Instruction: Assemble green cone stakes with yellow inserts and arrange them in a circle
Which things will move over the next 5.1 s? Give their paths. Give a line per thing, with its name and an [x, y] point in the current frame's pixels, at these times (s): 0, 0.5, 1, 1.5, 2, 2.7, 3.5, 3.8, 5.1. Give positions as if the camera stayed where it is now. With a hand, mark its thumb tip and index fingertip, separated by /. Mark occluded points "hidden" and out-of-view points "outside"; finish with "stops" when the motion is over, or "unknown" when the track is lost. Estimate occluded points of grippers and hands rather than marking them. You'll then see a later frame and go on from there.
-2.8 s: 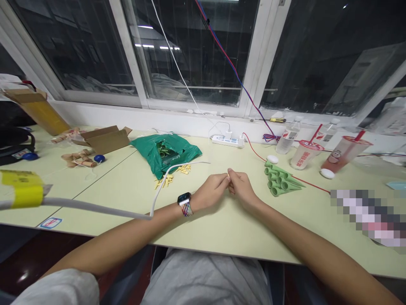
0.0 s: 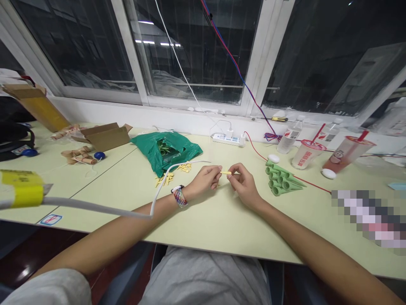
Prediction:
yellow plastic valve insert: hidden [217, 185] [217, 185] [217, 185] [217, 185] [213, 180] [225, 175] [227, 178] [223, 177]
left hand: [224, 166]/[216, 179] [223, 165]/[215, 179] [218, 180]/[211, 185] [165, 169]/[163, 173] [165, 172]/[162, 175] unknown
right hand: [228, 175]/[231, 175] [228, 175]/[230, 175] [231, 170]/[232, 171] [191, 167]/[190, 166] [201, 171]/[198, 169] [219, 183]/[215, 182] [228, 170]/[233, 182] [228, 169]/[230, 185] [225, 168]/[232, 182]

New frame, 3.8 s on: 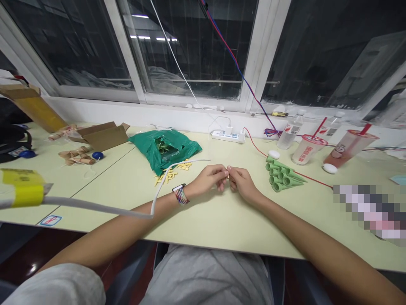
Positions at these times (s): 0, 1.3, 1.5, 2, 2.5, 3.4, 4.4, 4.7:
left hand: [232, 172]/[226, 181] [224, 171]/[222, 177] stops
right hand: [228, 166]/[230, 182] [225, 165]/[232, 179] [224, 166]/[228, 180] [225, 173]/[227, 181] [225, 175]/[225, 178] [226, 170]/[227, 169] stops

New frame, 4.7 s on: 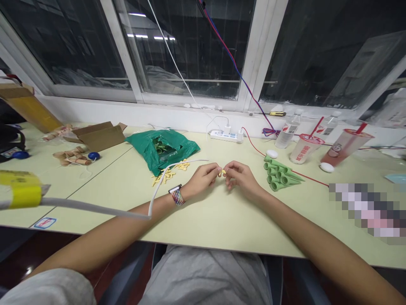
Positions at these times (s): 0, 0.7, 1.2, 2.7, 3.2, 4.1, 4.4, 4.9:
green cone stake: hidden hidden hidden [292, 170] [288, 171] [237, 158] [225, 169] [204, 155]
yellow plastic valve insert: [220, 174] [229, 185] hidden hidden hidden hidden hidden hidden
left hand: [222, 168]/[218, 178] [226, 185]/[225, 187] [173, 169]/[173, 172] [173, 171]/[173, 173] [176, 172]/[179, 173] [231, 173]/[234, 155] [226, 167]/[230, 156] [211, 151]/[210, 143]
right hand: [225, 169]/[226, 171] [215, 176]/[214, 174] [187, 163]/[187, 164] [292, 169]/[288, 166] [288, 172]/[284, 168] [243, 157]/[239, 149] [228, 165]/[227, 159] [202, 181]/[195, 181]

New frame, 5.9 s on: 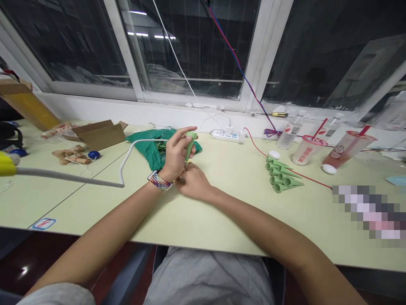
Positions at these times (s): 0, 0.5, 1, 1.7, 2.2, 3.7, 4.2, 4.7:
green cone stake: [190, 145] [200, 147] [220, 165] [220, 168] [222, 174] [227, 180] [225, 180] [219, 174]
yellow plastic valve insert: hidden [195, 189] [227, 167] [226, 164] [226, 170] [235, 179] [233, 179] [227, 172]
left hand: [193, 137]/[197, 129] [203, 144]/[205, 132] [222, 165]/[223, 156] [222, 168]/[222, 157] [223, 173]/[220, 165] [234, 177]/[233, 168] [233, 177]/[230, 168] [228, 171]/[225, 162]
right hand: [178, 179]/[178, 181] [196, 190]/[193, 189] [227, 168]/[229, 162] [228, 165]/[230, 163] [228, 170]/[230, 169] [215, 174]/[217, 173] unknown

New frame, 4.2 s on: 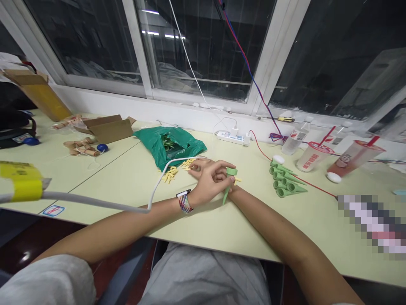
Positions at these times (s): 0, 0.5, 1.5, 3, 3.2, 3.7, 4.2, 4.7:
green cone stake: [229, 181] [224, 174] [225, 177] stops
yellow plastic valve insert: [237, 180] [231, 173] [231, 176] stops
left hand: [237, 178]/[235, 169] [232, 172]/[229, 163] [233, 178]/[229, 167] stops

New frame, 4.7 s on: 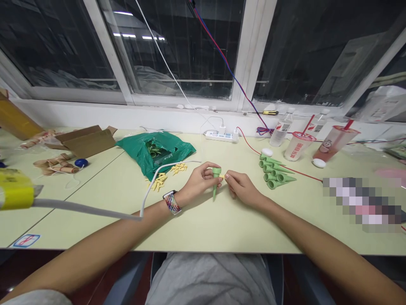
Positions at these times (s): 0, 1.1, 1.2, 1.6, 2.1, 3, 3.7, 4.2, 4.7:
left hand: [225, 179]/[221, 170] [225, 179]/[220, 168] [224, 180]/[221, 171] [225, 180]/[220, 168] [224, 182]/[222, 178] [225, 178]/[222, 174] [229, 179]/[220, 187] [228, 176]/[221, 183] [228, 178]/[218, 186]

